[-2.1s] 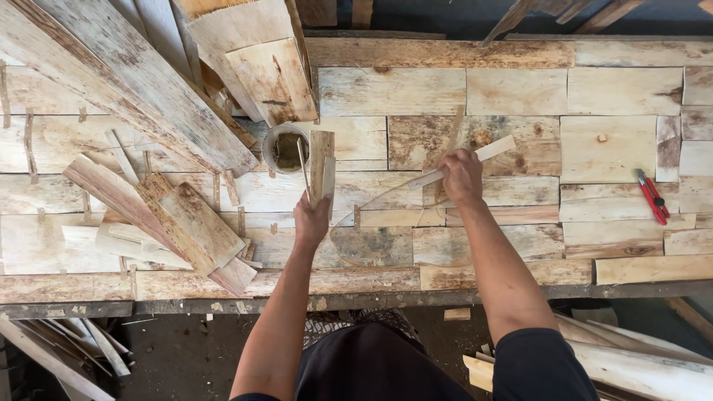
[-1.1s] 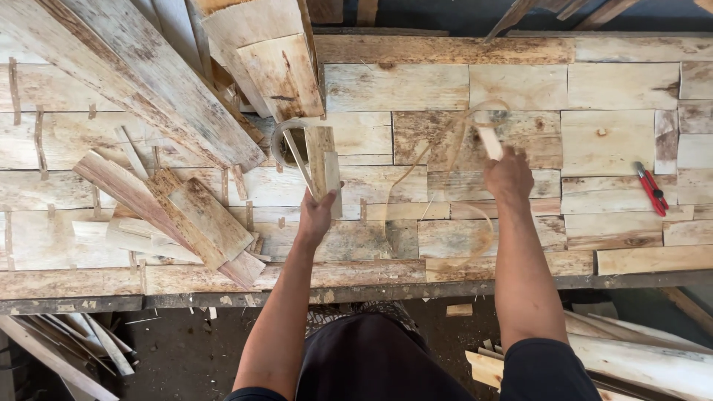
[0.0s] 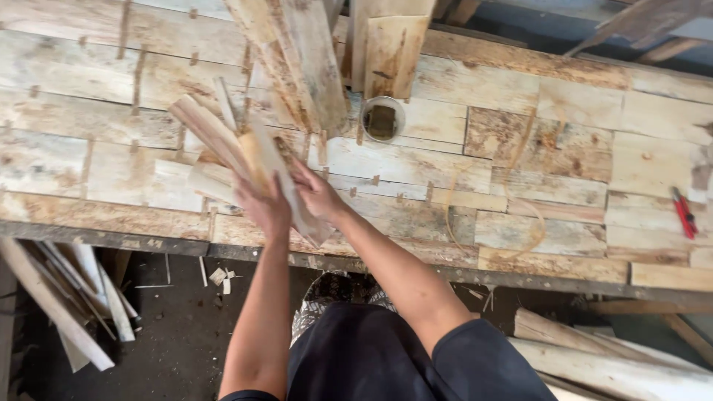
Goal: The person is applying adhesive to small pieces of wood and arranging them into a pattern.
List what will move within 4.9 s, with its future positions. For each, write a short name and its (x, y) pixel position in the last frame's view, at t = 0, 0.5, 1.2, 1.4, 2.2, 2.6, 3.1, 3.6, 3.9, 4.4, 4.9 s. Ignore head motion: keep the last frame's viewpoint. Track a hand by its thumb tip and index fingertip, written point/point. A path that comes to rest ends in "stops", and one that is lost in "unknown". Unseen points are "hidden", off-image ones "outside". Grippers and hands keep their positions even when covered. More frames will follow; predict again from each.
bunch of veneer pieces: (256, 162) (257, 145) stops
long pale veneer strip: (283, 178) (277, 144) stops
left hand: (274, 172)/(232, 171) (400, 200)/(396, 194) (447, 209)/(444, 201) (442, 208)/(435, 200) (455, 210)/(453, 203) (455, 207)/(452, 205) (451, 204)/(451, 202) (450, 194)/(452, 186) (441, 194)/(443, 189) (426, 247)/(423, 250) (432, 213)/(420, 204)
right hand: (300, 187)/(298, 159) (479, 207)/(481, 201) (491, 190)/(502, 181) (487, 189)/(499, 178) (496, 191)/(499, 182) (498, 191)/(501, 191) (473, 195)/(469, 190) (469, 193)/(469, 193) (466, 213)/(467, 211) (444, 252)/(449, 246) (426, 289)/(424, 283)

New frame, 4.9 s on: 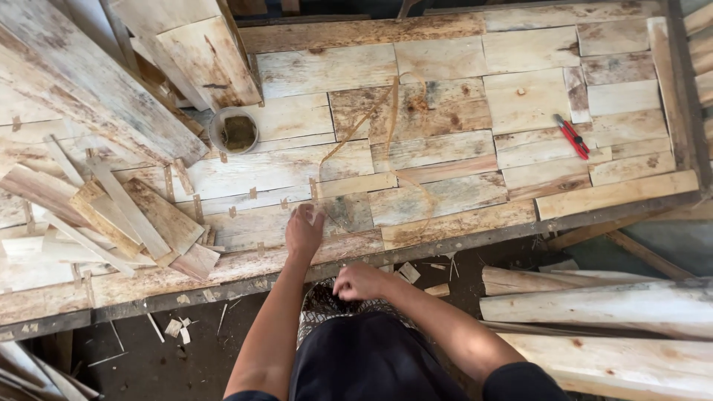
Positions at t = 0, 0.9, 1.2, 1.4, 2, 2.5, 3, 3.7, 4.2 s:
red utility knife: (573, 137) (573, 137) (573, 137) (559, 117) (567, 94) (420, 167) (414, 176) (414, 184) (416, 211)
long brown paper tape: (389, 148) (416, 159) (491, 142) (493, 136) (489, 125) stops
left hand: (322, 214)/(311, 209) (422, 164)/(416, 164) (500, 130)/(498, 129) (506, 138)/(489, 133) (430, 158)/(428, 157) (366, 199)/(355, 190) (384, 226)/(377, 192) (380, 219)/(375, 190) (369, 214)/(373, 189)
right hand: (340, 289)/(338, 284) (449, 157)/(450, 154) (531, 132)/(530, 127) (558, 133)/(563, 119) (549, 113)/(559, 103) (409, 182)/(416, 169) (406, 201)/(416, 176) (411, 216)/(412, 175) (423, 220)/(409, 208)

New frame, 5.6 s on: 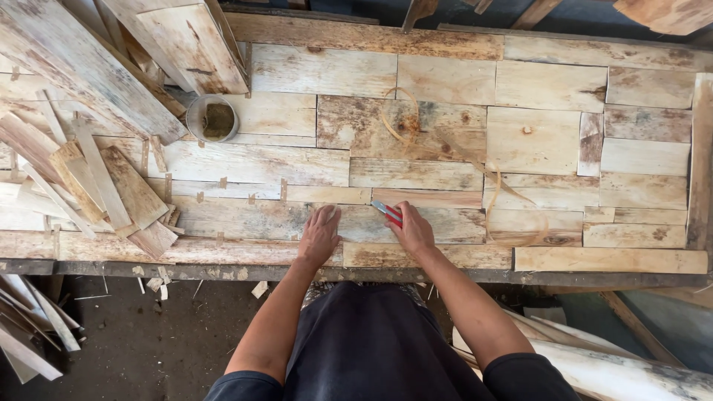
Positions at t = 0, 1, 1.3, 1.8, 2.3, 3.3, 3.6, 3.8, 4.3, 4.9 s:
red utility knife: (390, 215) (401, 211) (402, 207) (394, 208) (396, 206) (386, 176) (362, 149) (350, 142) (346, 141) (344, 142)
left hand: (340, 238)/(338, 209) (345, 227)/(341, 205) (344, 225)/(340, 204) (334, 230)/(356, 205) (338, 230)/(359, 204) (350, 210)/(350, 194) (317, 162)/(312, 139) (307, 147)/(305, 121) (327, 154)/(314, 122) (320, 151)/(318, 127)
right hand: (385, 222)/(398, 208) (394, 219)/(407, 210) (393, 217)/(409, 206) (391, 218)/(396, 197) (399, 216)/(392, 199) (390, 184)/(392, 177) (363, 163)/(367, 141) (350, 158)/(355, 131) stops

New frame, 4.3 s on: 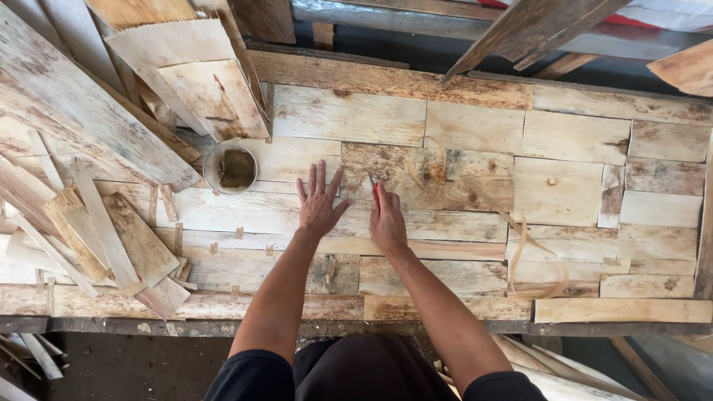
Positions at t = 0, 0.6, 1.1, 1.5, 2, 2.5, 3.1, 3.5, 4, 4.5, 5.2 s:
red utility knife: (377, 194) (374, 194) (392, 191) (390, 192) (401, 202) stops
left hand: (352, 202)/(340, 168) (345, 198)/(343, 172) (334, 194)/(342, 173) (334, 194)/(341, 174) (352, 197)/(350, 180) (410, 223)/(410, 215) (428, 207)/(422, 194) (437, 204)/(437, 199) (445, 229)/(442, 232) (446, 234)/(442, 233) (425, 237)/(439, 233)
right hand: (376, 207)/(382, 181) (373, 207)/(381, 181) (390, 205)/(401, 182) (391, 214)/(395, 195) (395, 241)/(395, 231) (446, 183)/(458, 179) (442, 180)/(459, 167) (468, 213)/(464, 207) (504, 208)/(503, 195) (455, 230)/(451, 227) (447, 200)/(432, 198)

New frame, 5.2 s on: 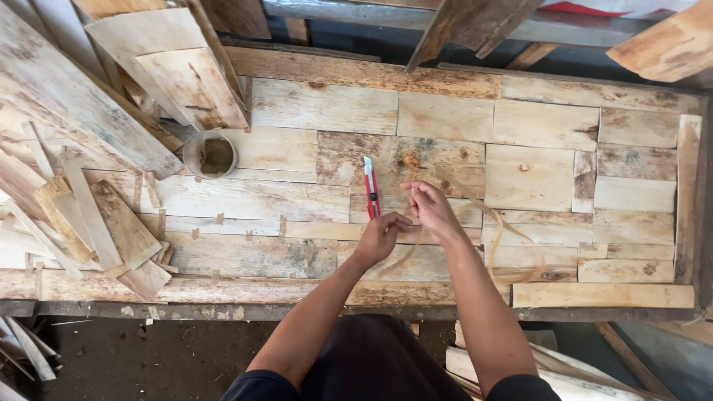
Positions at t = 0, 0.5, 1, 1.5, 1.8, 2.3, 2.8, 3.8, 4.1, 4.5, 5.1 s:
plastic cup with sponge: (211, 155) (211, 155) (219, 165) (398, 162) (447, 166) stops
short brown paper tape piece: (404, 226) (276, 197) (224, 194) (345, 173) (404, 181) (449, 174) (457, 169) (458, 157) (457, 160) (426, 190) (428, 190)
left hand: (395, 228)/(408, 224) (280, 207)/(290, 209) (236, 211)/(248, 211) (348, 195)/(357, 199) (406, 195)/(415, 202) (434, 187)/(438, 205) (432, 187)/(429, 199) (437, 173)/(424, 187) (437, 176)/(429, 195) (413, 212)/(408, 235) (405, 217)/(402, 241)
right hand: (415, 192)/(401, 191) (284, 167)/(281, 164) (238, 167)/(248, 171) (411, 174)/(414, 176) (459, 177)/(464, 183) (441, 190)/(435, 186) (467, 158)/(469, 165) (439, 166)/(468, 159) (439, 165)/(465, 164) (439, 165)/(459, 160) (469, 153)/(468, 155)

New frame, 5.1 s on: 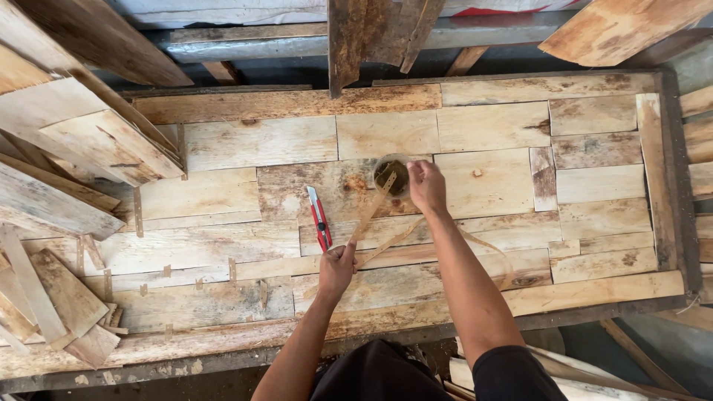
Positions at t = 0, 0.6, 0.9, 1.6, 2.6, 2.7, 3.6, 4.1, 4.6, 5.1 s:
short brown paper tape piece: (372, 209) (375, 208) (374, 205) (344, 162) stops
left hand: (353, 240)/(355, 264) (355, 241)/(357, 265) (351, 240)/(356, 262) (345, 199)/(355, 211) (345, 200)/(357, 210) (349, 203)/(358, 216) (325, 148)/(321, 122) stops
right hand: (409, 166)/(411, 167) (398, 174)/(401, 174) (394, 171)/(397, 174) (342, 119)/(347, 119) (338, 118)/(344, 119) (338, 119)/(345, 118) (336, 121)/(348, 119) (338, 128)/(347, 113) (336, 134)/(341, 108) (338, 158)/(345, 126)

